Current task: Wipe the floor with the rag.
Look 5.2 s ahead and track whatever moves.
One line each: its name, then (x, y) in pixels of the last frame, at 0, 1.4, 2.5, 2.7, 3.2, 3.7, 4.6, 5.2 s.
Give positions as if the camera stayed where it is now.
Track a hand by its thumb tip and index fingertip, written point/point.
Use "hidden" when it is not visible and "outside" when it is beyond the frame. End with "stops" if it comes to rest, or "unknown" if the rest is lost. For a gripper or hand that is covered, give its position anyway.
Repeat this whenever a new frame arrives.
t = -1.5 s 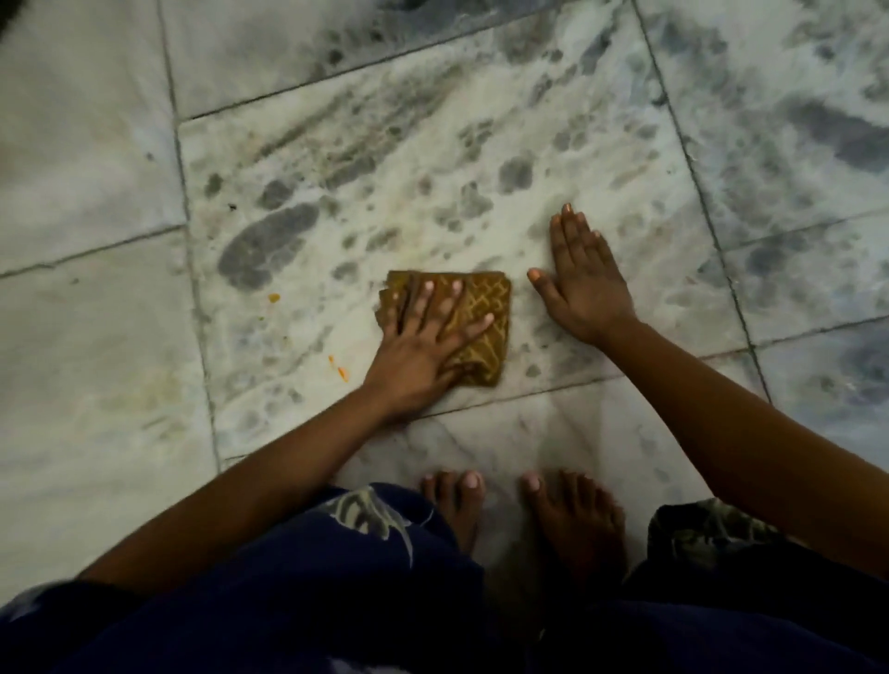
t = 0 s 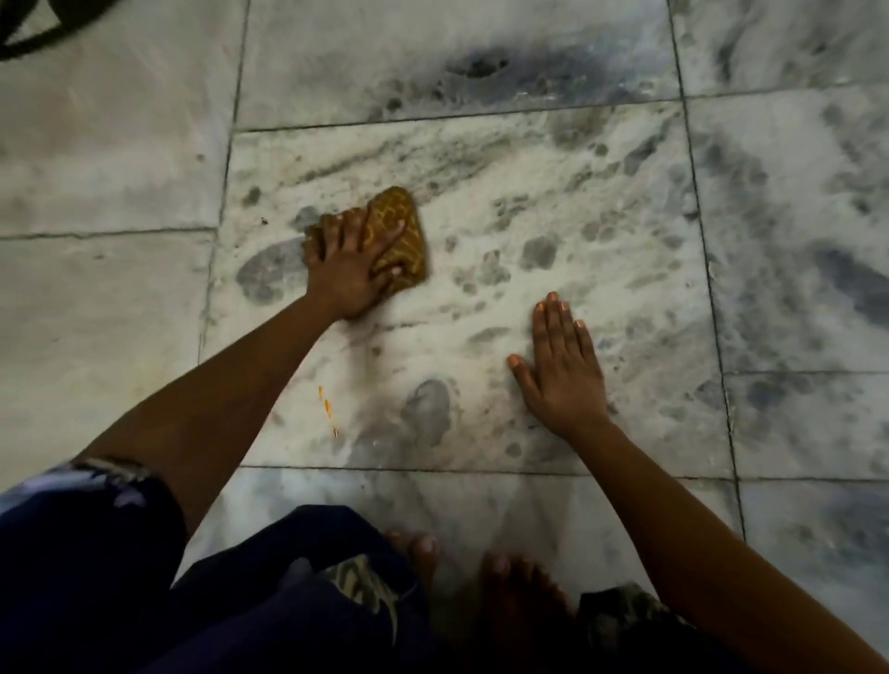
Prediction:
mustard-brown patterned rag: (372, 243) (311, 355) (296, 231) (292, 349) (345, 379) (303, 350) (290, 397) (311, 347)
left hand: (404, 266)/(393, 221) (355, 381)/(335, 331) (329, 252)/(315, 206) (324, 381)/(325, 328) (382, 410)/(380, 356) (342, 379)/(336, 329) (301, 432)/(319, 386) (327, 382)/(343, 338)
right hand: (514, 351)/(545, 303) (451, 336)/(476, 284) (450, 337)/(478, 286) (448, 339)/(477, 283) (461, 379)/(490, 323) (459, 380)/(490, 322) (469, 364)/(500, 311) (468, 364)/(498, 314)

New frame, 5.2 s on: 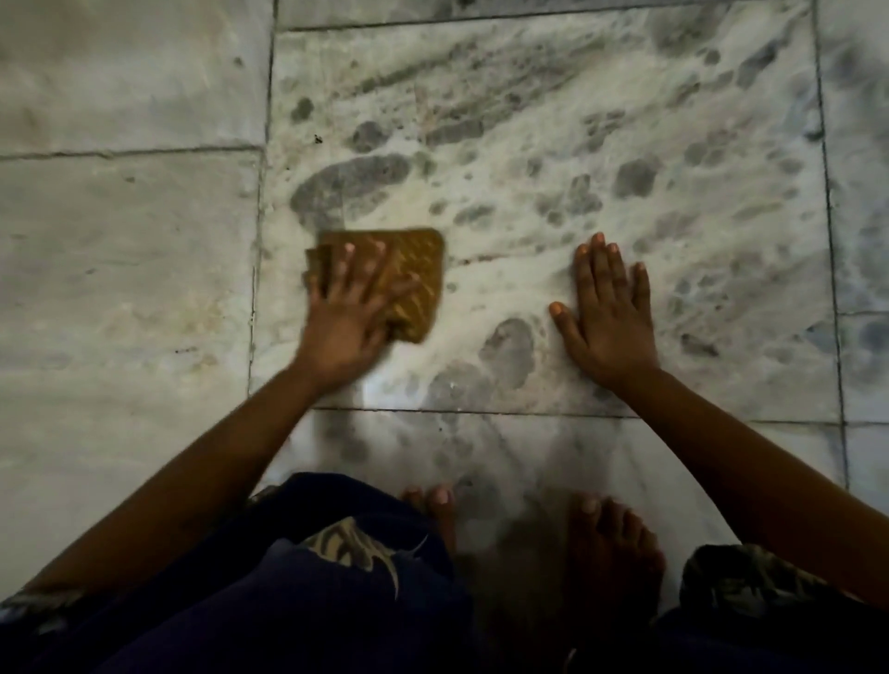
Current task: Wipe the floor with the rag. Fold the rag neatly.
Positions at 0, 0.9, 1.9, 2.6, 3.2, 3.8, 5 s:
mustard-brown patterned rag: (379, 282) (336, 246) (433, 266) outside hidden hidden hidden
left hand: (396, 320)/(413, 273) (379, 273)/(364, 220) (405, 222)/(435, 223) outside unknown
right hand: (554, 302)/(585, 248) (554, 303)/(586, 247) (581, 286)/(602, 228) outside unknown

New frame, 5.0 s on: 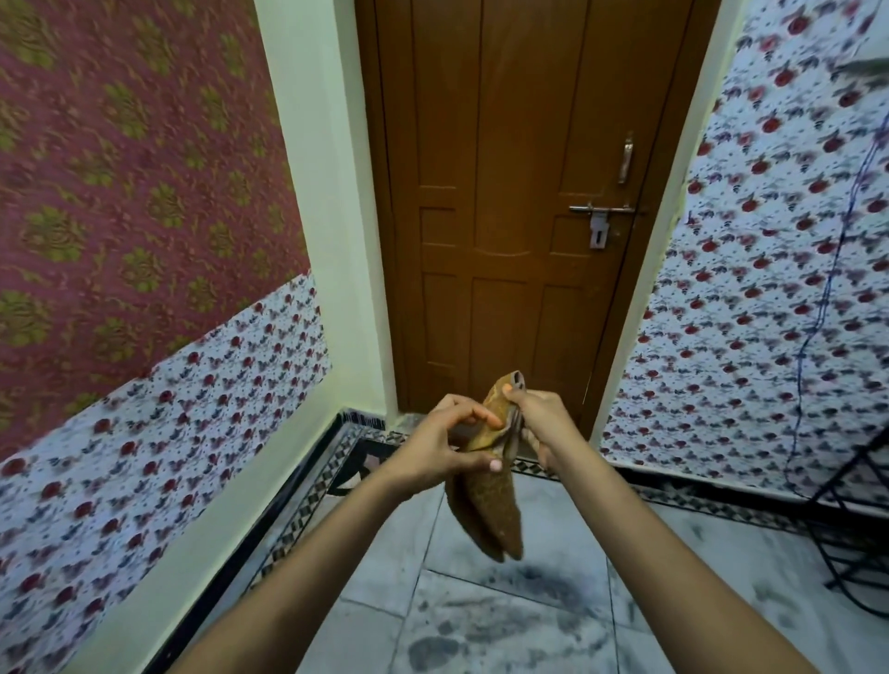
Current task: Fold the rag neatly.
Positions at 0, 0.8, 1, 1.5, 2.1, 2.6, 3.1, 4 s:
mustard-brown patterned rag: (490, 466) (493, 476) (468, 482) (500, 499) (492, 516) (450, 475) (390, 466) (422, 411)
left hand: (504, 462)/(501, 426) (476, 391)/(482, 387) (481, 393)/(483, 390) (465, 406)/(468, 401) (489, 410)/(488, 400) (457, 381)/(467, 383) (404, 351)/(415, 343) (305, 314)/(320, 300)
right hand: (502, 389)/(492, 399) (494, 405)/(497, 398) (492, 411)/(501, 408) (519, 417)/(523, 417) (498, 411)/(489, 405) (457, 443)/(479, 394) (388, 439)/(427, 396) (510, 345)/(504, 344)

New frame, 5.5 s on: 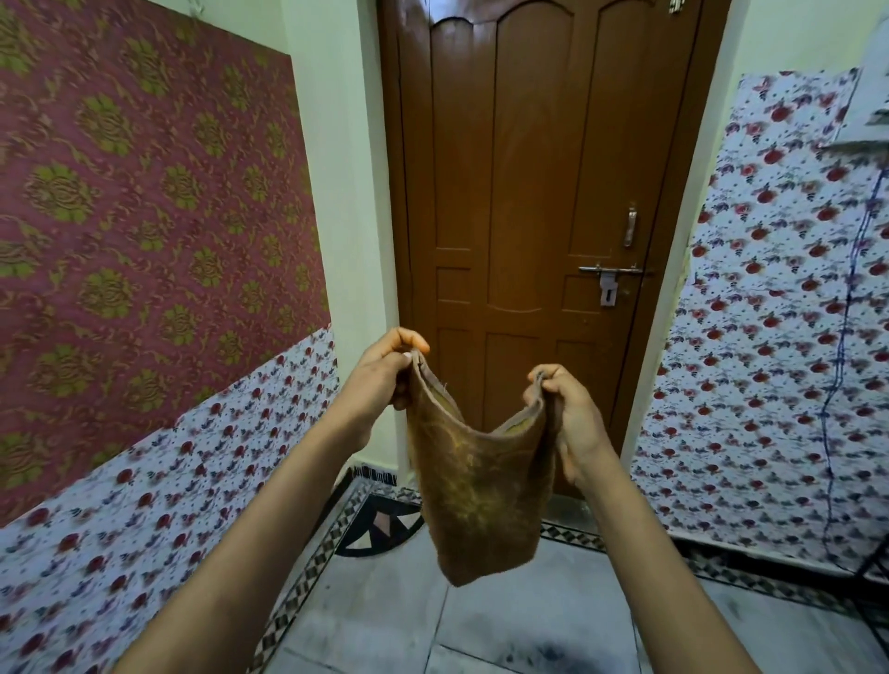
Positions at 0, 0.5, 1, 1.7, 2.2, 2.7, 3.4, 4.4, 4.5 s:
mustard-brown patterned rag: (481, 479) (453, 474) (468, 509) (470, 592) (441, 607) (450, 515) (444, 488) (503, 488) (476, 508)
left hand: (404, 358)/(429, 355) (380, 355)/(413, 356) (420, 378)/(427, 378) (431, 502)/(444, 542) (435, 500)/(436, 484) (453, 451)/(460, 422) (451, 391)/(459, 411) (461, 425)/(465, 417) (477, 404)/(474, 405)
right hand: (541, 380)/(531, 382) (486, 460)/(472, 441) (455, 467)/(418, 451) (464, 531)/(440, 531) (450, 577)/(449, 538) (461, 501)/(461, 491) (456, 462)/(450, 436) (496, 389)/(514, 364) (503, 386)/(517, 364)

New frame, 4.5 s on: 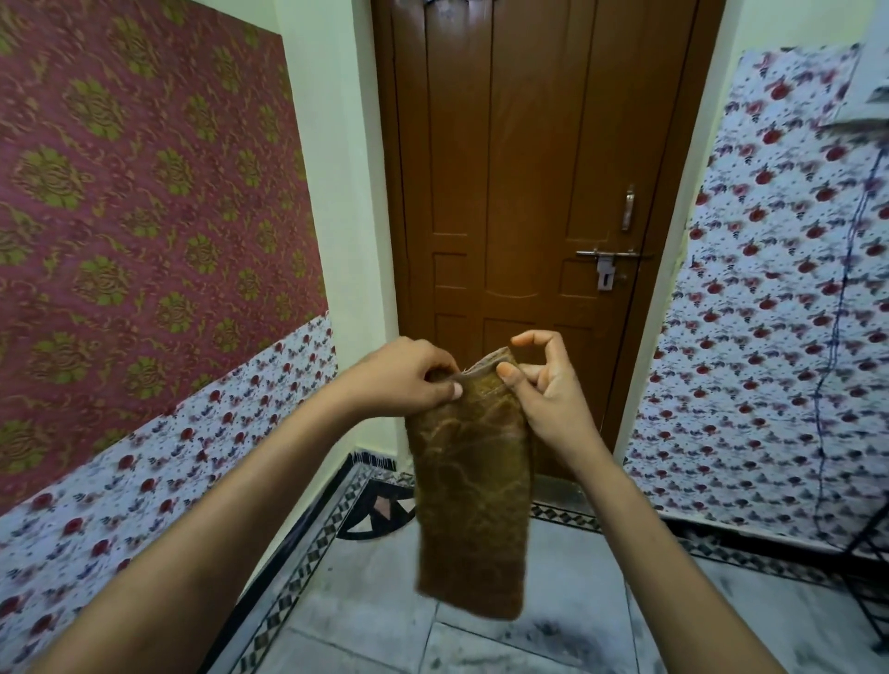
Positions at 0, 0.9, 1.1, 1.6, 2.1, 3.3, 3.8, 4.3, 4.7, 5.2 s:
mustard-brown patterned rag: (471, 484) (448, 401) (444, 401) (467, 480) (487, 506) (472, 485) (592, 514) outside outside outside
left hand: (471, 383)/(468, 384) (438, 259)/(418, 282) (400, 283)/(379, 306) (446, 405)/(440, 407) (500, 449)/(495, 441) (448, 471)/(449, 461) (565, 493)/(559, 478) outside/(877, 544) outside outside
right hand: (497, 364)/(510, 342) (492, 457)/(478, 457) (518, 452)/(495, 448) (514, 451)/(499, 465) (506, 455)/(489, 460) (473, 497)/(494, 473) (599, 523)/(614, 501) outside outside outside

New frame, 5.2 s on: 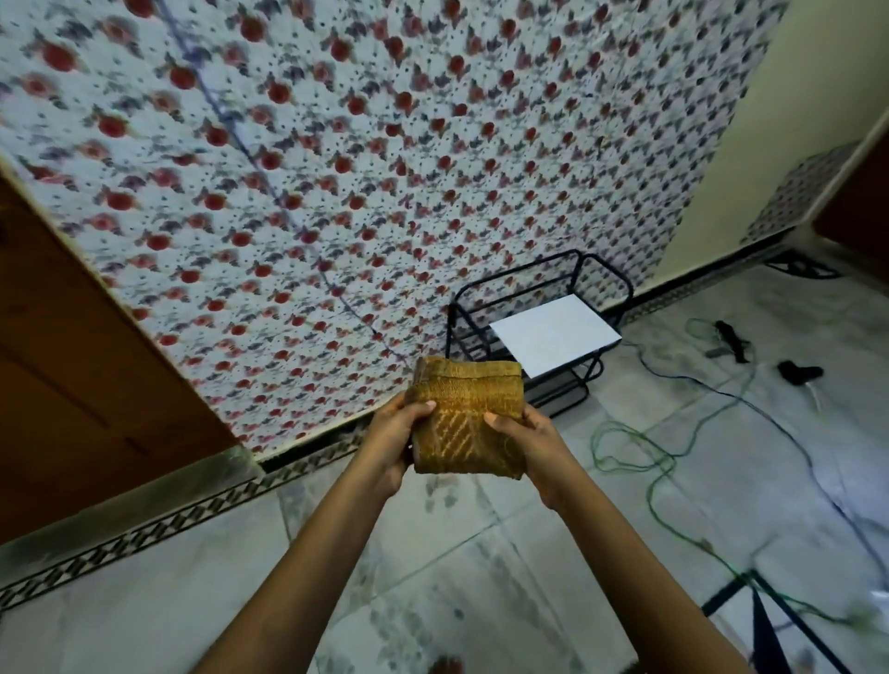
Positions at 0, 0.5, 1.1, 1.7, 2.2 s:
mustard-brown patterned rag: (468, 416) (597, 315) (572, 272) (542, 316) (539, 315)
left hand: (436, 403)/(432, 388) (572, 307)/(565, 300) (551, 272)/(547, 266) (529, 318)/(525, 314) (528, 317)/(517, 319)
right hand: (483, 412)/(488, 398) (613, 306)/(606, 307) (582, 271)/(579, 269) (551, 316)/(551, 317) (553, 306)/(553, 305)

